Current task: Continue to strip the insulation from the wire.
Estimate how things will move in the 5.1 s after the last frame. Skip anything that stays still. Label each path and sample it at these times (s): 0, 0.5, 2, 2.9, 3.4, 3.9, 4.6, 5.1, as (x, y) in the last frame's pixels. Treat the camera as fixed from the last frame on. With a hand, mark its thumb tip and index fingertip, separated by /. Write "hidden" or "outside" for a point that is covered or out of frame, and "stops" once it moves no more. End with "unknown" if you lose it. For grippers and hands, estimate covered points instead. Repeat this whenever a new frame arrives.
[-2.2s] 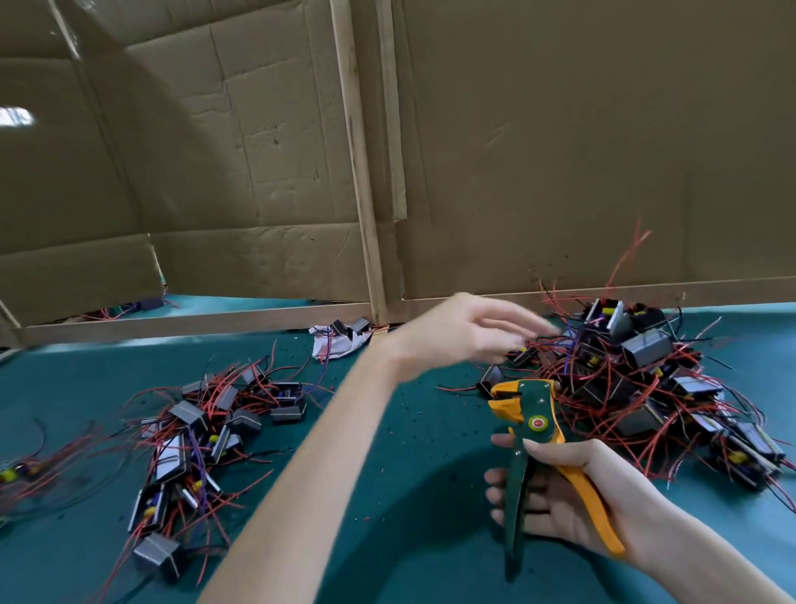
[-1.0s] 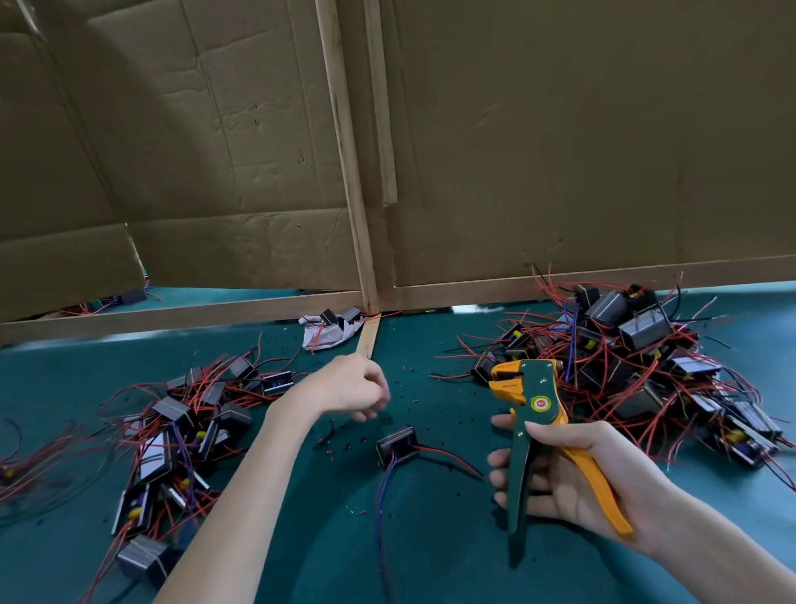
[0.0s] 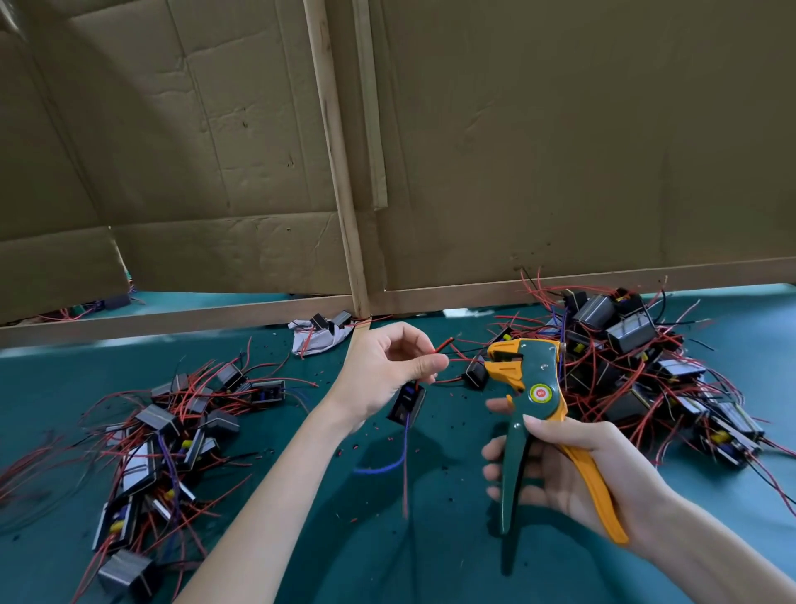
green and yellow wire stripper: (541, 406) (536, 408) (562, 412) (553, 411) (553, 418) (546, 412) (541, 420) (535, 423)
black module with red, black and purple wires: (407, 402) (408, 398) (426, 407) (427, 401) (423, 402) (407, 383) (609, 280) (571, 299)
gray-black module with red, black and blue wires: (266, 394) (266, 394) (266, 394) (266, 394) (266, 394) (266, 394) (266, 394) (307, 397)
left hand: (449, 363)/(430, 355) (449, 350)/(457, 343) (472, 357)/(466, 359) (476, 353)/(483, 353) (472, 362)/(478, 363) (444, 340)/(447, 344) (573, 314)/(571, 291) (293, 369)/(308, 360)
right hand: (522, 429)/(480, 410) (510, 443)/(469, 410) (500, 456)/(536, 489) (511, 467)/(498, 455) (505, 476)/(507, 468) (512, 475)/(486, 453) (518, 477)/(490, 464) (505, 465)/(491, 462)

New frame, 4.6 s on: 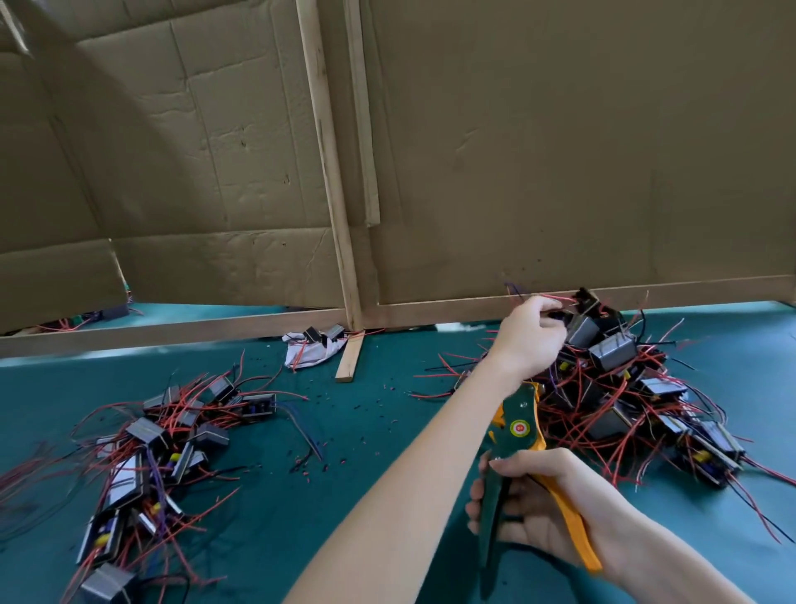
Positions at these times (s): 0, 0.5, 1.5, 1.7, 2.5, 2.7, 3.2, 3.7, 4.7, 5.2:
green and yellow wire stripper: (521, 438) (516, 441) (521, 439) (522, 439) (520, 434) (519, 434) (523, 430) (521, 440) (523, 449) (539, 426)
black module with red, black and purple wires: (585, 303) (541, 324) stops
gray-black module with red, black and blue wires: (256, 407) (300, 411) (359, 417) (364, 423) (385, 427) (388, 422) (387, 419) (389, 432) (384, 429) (398, 439)
left hand: (557, 333)/(556, 309) (283, 383)/(300, 374) (355, 383)/(334, 415) (385, 397)/(381, 384) (421, 377)/(394, 371) (424, 376)/(406, 374) (431, 362)/(437, 362) (449, 379)/(448, 384) (445, 393)/(443, 399) (427, 352)/(440, 382)
right hand: (496, 496)/(472, 482) (487, 483)/(473, 480) (492, 490)/(477, 474) (491, 476)/(477, 475) (491, 480)/(473, 479) (488, 486)/(471, 479) (497, 489)/(471, 474) (485, 503)/(471, 485) (473, 509)/(483, 503) (487, 468)/(485, 463)

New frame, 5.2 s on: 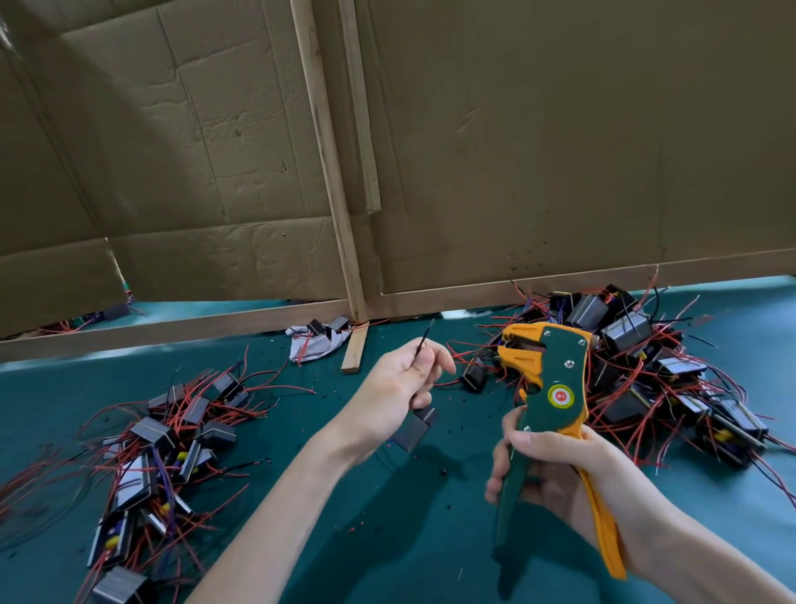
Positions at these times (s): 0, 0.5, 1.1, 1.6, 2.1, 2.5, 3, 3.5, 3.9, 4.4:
green and yellow wire stripper: (558, 410) (550, 415) (547, 427) (549, 426) (552, 410) (556, 409) (546, 415) (542, 417) (547, 415) (549, 413)
gray-black module with red, black and blue wires: (412, 428) (410, 424) (412, 435) (415, 449) (411, 382) (563, 279) (552, 292) stops
black module with red wires and yellow part: hidden hidden hidden hidden hidden hidden hidden hidden (318, 329) (394, 365)
left hand: (437, 338)/(452, 369) (442, 343)/(459, 376) (464, 360)/(470, 396) (458, 373)/(460, 408) (423, 312)/(447, 330) (497, 314)/(555, 302) (241, 370)/(248, 361) (247, 387)/(230, 377) (310, 313)/(323, 313) (404, 349)/(402, 348)
right hand: (506, 455)/(503, 450) (501, 464)/(493, 456) (506, 491)/(500, 482) (495, 486)/(515, 500) (519, 473)/(491, 443) (515, 457)/(500, 443) (509, 464)/(491, 444) (510, 475)/(488, 450) (511, 469)/(490, 446) (512, 454)/(497, 447)

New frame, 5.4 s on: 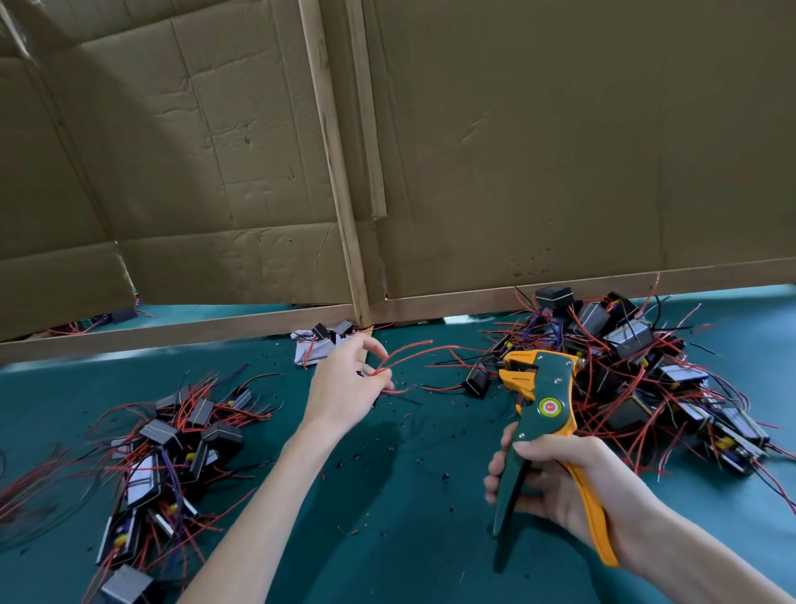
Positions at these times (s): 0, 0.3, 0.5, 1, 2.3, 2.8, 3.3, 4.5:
green and yellow wire stripper: (550, 420) (550, 418) (551, 417) (552, 417) (549, 437) (557, 417) (549, 428) (564, 417)
black module with red wires and yellow part: (368, 377) (373, 389) (382, 442) (385, 438) (400, 417) (399, 407) hidden (528, 288)
left hand: (386, 370)/(387, 359) (397, 394)/(391, 377) (417, 415)/(405, 431) (404, 396)/(403, 388) (463, 375)/(464, 380) (449, 361)/(467, 353) (467, 371)/(470, 371) (502, 308)/(512, 287)
right hand: (513, 465)/(495, 450) (514, 462)/(495, 446) (514, 455)/(498, 449) (519, 469)/(497, 446) (497, 491)/(506, 487) (509, 480)/(494, 455) (507, 492)/(496, 474) (518, 476)/(496, 444)

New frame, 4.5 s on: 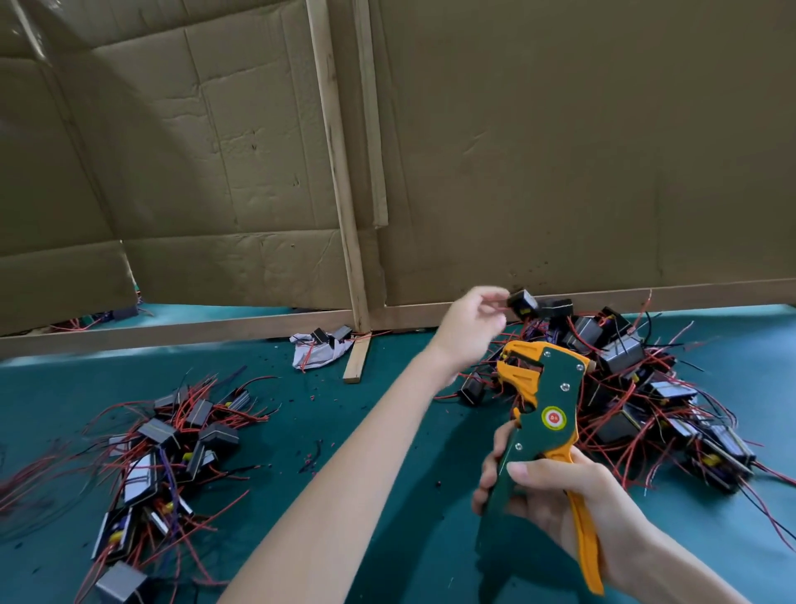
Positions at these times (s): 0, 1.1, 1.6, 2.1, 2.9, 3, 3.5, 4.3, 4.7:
green and yellow wire stripper: (552, 431) (542, 430) (545, 427) (553, 424) (556, 420) (553, 422) (554, 420) (542, 431) (537, 438)
black module with red wires and yellow part: (522, 303) (478, 366) stops
black module with red wires and yellow part: hidden hidden (369, 377) (380, 433) (379, 400) (390, 399) (410, 435) (426, 399) (426, 399)
left hand: (497, 320)/(508, 301) (201, 403)/(203, 392) (382, 398)/(393, 330) (361, 397)/(341, 435) (403, 349)/(412, 345) (424, 353)/(422, 354) (437, 416)/(438, 408) (464, 360)/(460, 362) (455, 365)/(458, 366)
right hand: (506, 487)/(486, 455) (501, 486)/(482, 460) (502, 473)/(488, 453) (509, 467)/(496, 445) (507, 470)/(495, 444) (505, 464)/(490, 444) (512, 457)/(495, 440) (504, 491)/(485, 470) (504, 502)/(483, 479)

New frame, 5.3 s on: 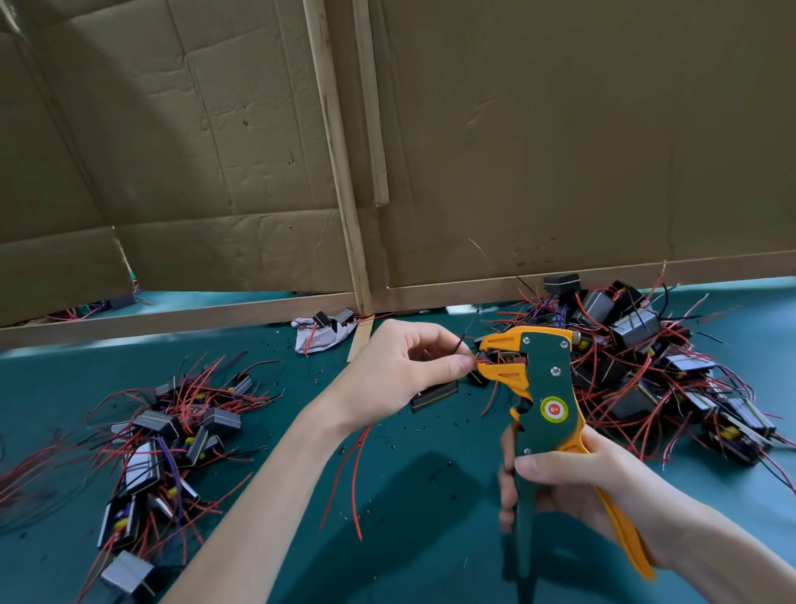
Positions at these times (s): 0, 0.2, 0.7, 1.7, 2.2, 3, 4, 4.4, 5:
green and yellow wire stripper: (553, 422) (556, 425) (556, 416) (559, 422) (566, 427) (571, 400) (545, 417) stops
black module with red wires and yellow part: (434, 395) (429, 399) (425, 375) (416, 361) (412, 363) (413, 355) (708, 334) stops
left hand: (475, 361)/(478, 365) (474, 368)/(474, 372) (454, 340)/(454, 347) (463, 361)/(484, 367) (460, 370)/(479, 385) (444, 333)/(465, 341) (366, 339)/(385, 330) (246, 378)/(231, 370) (285, 354)/(286, 356)
right hand: (514, 481)/(503, 470) (505, 478)/(508, 470) (514, 470)/(500, 457) (527, 483)/(508, 470) (518, 488)/(526, 477) (527, 448)/(512, 428) (510, 464)/(498, 453) (511, 462)/(496, 455) (510, 457)/(497, 453)

